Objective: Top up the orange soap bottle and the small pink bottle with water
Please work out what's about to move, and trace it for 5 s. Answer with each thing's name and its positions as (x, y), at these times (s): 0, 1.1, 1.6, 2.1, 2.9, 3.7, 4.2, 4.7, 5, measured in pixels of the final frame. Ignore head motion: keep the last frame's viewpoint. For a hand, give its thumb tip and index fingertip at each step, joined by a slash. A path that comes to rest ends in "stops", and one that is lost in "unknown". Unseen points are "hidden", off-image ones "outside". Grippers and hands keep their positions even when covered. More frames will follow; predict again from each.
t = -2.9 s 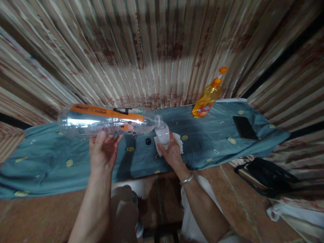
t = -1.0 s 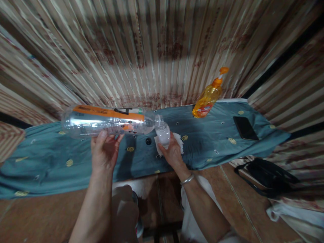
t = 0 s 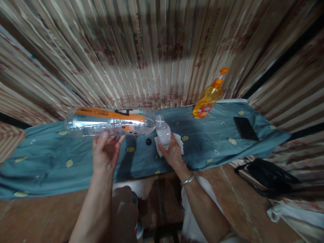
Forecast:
left hand: (109, 131)/(105, 131) (111, 132)/(106, 132) (114, 131)/(109, 134) (115, 131)/(111, 131) (115, 132)/(111, 132) (115, 132)/(111, 134) (115, 132)/(113, 131) stops

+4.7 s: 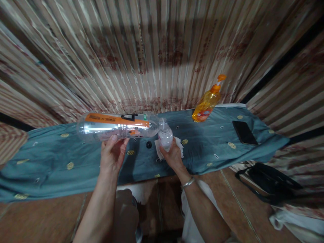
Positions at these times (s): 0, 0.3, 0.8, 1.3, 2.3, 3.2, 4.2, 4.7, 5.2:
large clear bottle with orange label: (119, 127) (119, 127) (119, 127) (119, 127) (118, 126) (116, 126) (115, 126) (114, 124) (113, 123)
left hand: (117, 134)/(115, 134) (117, 134)/(115, 134) (118, 134)/(115, 137) (117, 134)/(114, 136) (117, 135)/(113, 135) (115, 135)/(111, 137) (114, 133)/(111, 138) (113, 133)/(109, 140) (113, 132)/(109, 136)

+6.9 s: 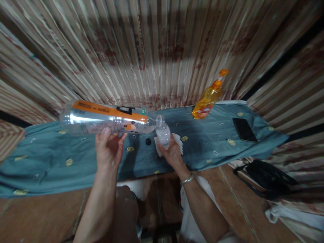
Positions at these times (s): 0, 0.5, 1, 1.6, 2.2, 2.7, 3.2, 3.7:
left hand: (111, 128)/(108, 133) (113, 127)/(109, 129) (114, 123)/(110, 125) (114, 123)/(110, 128) (115, 125)/(110, 131) (114, 124)/(110, 129) (114, 124)/(110, 132) (116, 126)/(112, 127)

